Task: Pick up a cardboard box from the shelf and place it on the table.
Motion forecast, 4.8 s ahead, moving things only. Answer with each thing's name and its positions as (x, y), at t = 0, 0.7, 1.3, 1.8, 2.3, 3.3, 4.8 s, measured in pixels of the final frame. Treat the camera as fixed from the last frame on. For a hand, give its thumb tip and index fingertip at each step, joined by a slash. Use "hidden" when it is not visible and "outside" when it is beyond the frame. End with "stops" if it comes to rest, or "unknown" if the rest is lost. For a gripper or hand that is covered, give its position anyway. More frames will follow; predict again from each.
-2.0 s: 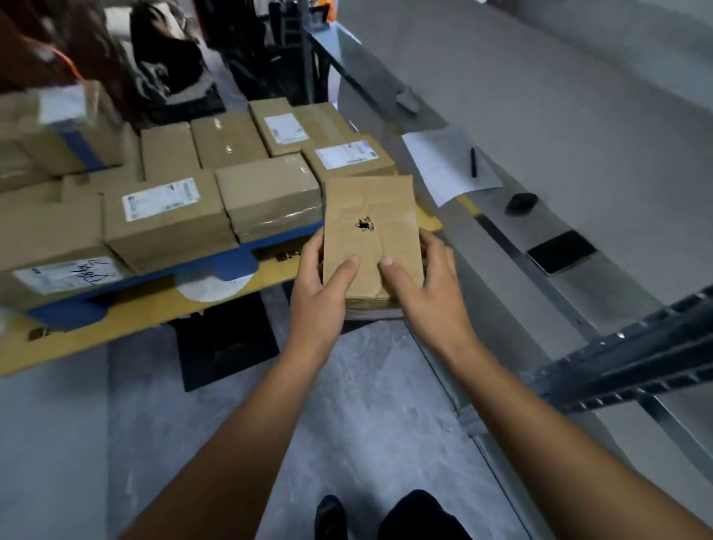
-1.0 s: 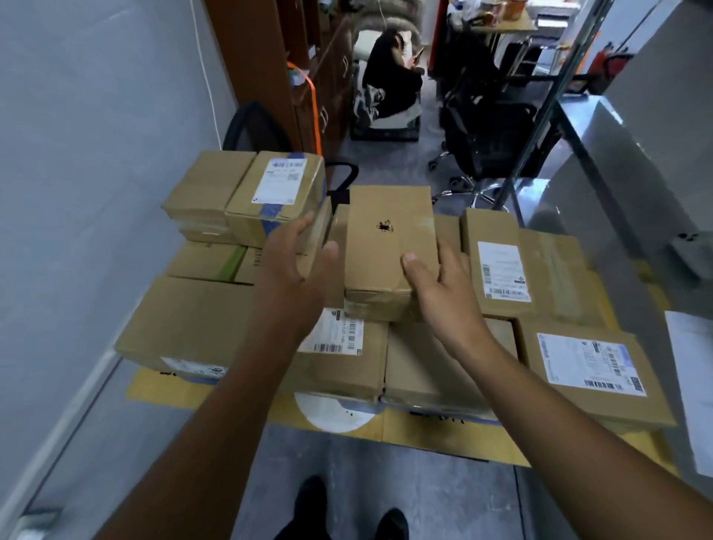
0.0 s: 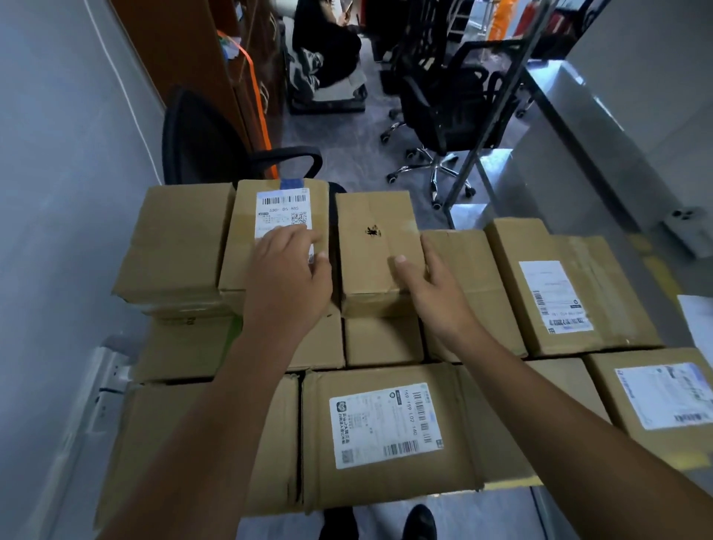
left hand: (317, 254)/(315, 239) outside unknown
right hand: (397, 254)/(412, 233) outside unknown

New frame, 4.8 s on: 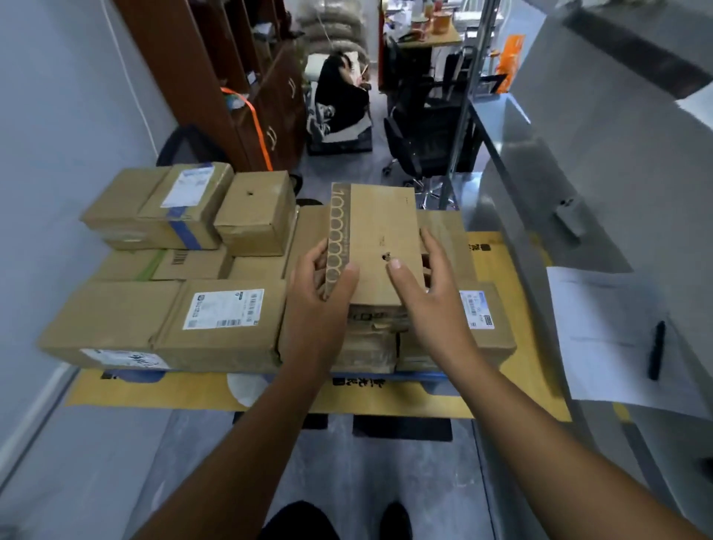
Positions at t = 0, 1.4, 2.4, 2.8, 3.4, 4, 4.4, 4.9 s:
cardboard box with dark patterned tape: (374, 252) (310, 208) stops
left hand: (350, 264)/(329, 238) (274, 201)/(279, 192) unknown
right hand: (395, 258)/(419, 222) (337, 205)/(361, 191) unknown

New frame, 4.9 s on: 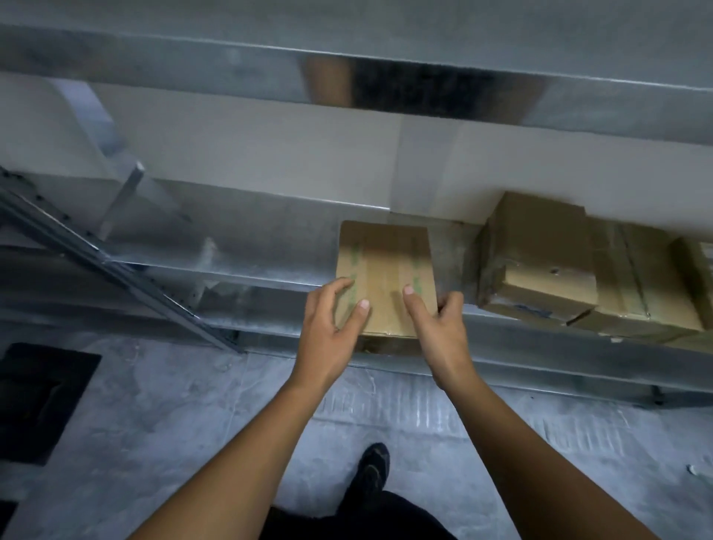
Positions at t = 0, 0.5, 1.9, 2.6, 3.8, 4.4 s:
cardboard box with green and red printed tape: (384, 282) (125, 294) outside outside outside outside
left hand: (365, 303)/(357, 280) (68, 333)/(32, 306) outside outside outside outside
right hand: (406, 288)/(426, 304) (125, 313)/(169, 276) outside outside outside outside

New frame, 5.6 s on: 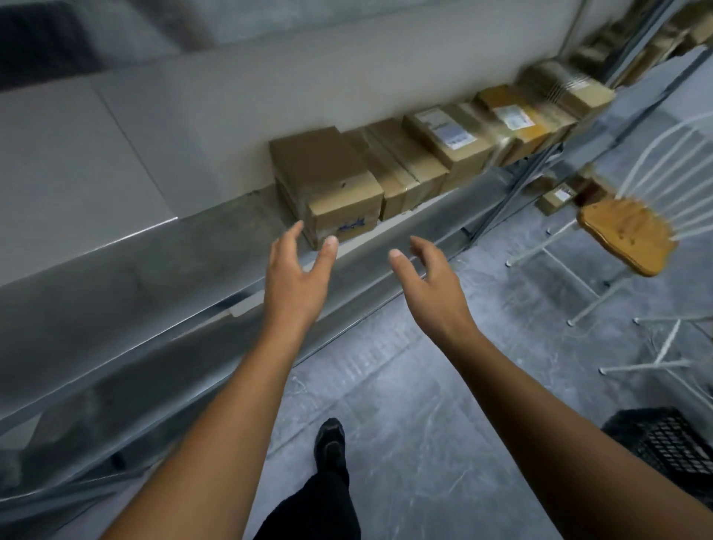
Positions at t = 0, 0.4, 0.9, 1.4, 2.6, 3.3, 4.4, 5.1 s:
plain cardboard box with a taped edge and small hole: (325, 184) (324, 177) (313, 222) (39, 506) hidden hidden hidden hidden
left hand: (331, 237)/(304, 219) (333, 199)/(305, 186) (328, 237)/(285, 238) outside unknown
right hand: (394, 249)/(410, 232) (360, 184)/(377, 181) (355, 196)/(363, 212) (79, 539)/(71, 396) unknown

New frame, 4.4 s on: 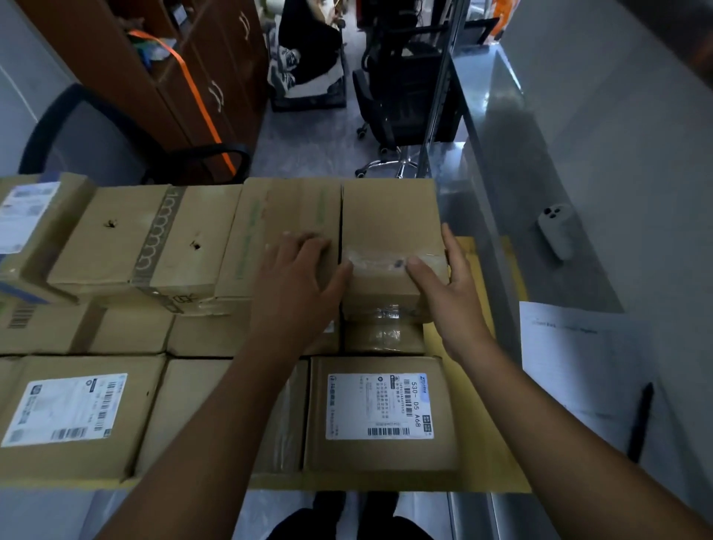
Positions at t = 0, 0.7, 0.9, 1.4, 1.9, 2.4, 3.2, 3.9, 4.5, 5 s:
plain cardboard box with a taped edge and small hole: (392, 243) (396, 218) stops
left hand: (345, 263)/(324, 242) (508, 472)/(504, 393) outside unknown
right hand: (412, 258)/(442, 220) (598, 536)/(636, 497) outside unknown

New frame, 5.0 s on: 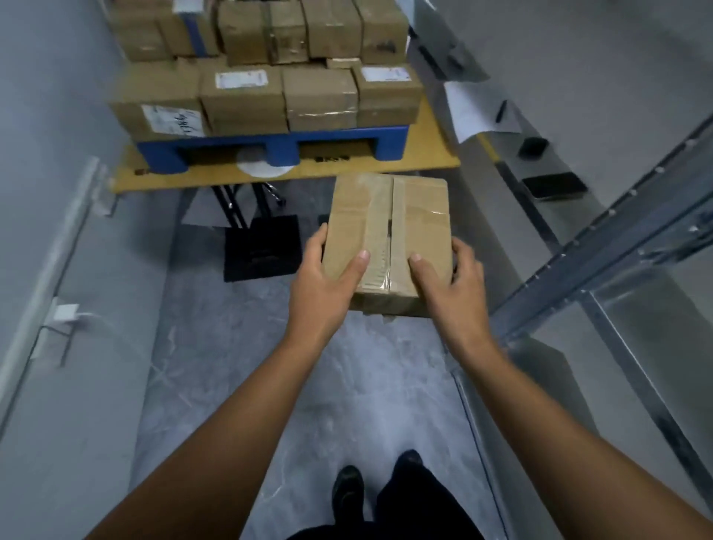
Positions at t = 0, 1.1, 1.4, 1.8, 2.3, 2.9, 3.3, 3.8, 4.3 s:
cardboard box with a taped center seam: (389, 241) (149, 84) (148, 70) (159, 77) (162, 78) (162, 78) hidden hidden hidden
left hand: (365, 250)/(332, 224) (100, 56)/(79, 46) (95, 38)/(83, 38) (108, 47)/(95, 46) (89, 28)/(73, 28) (272, 97)/(281, 75) (493, 301)/(520, 258) outside unknown
right hand: (416, 255)/(445, 232) (155, 61)/(176, 51) (140, 44)/(161, 40) (144, 46)/(171, 43) (141, 33)/(175, 28) (309, 92)/(353, 94) (551, 336)/(623, 356) outside unknown

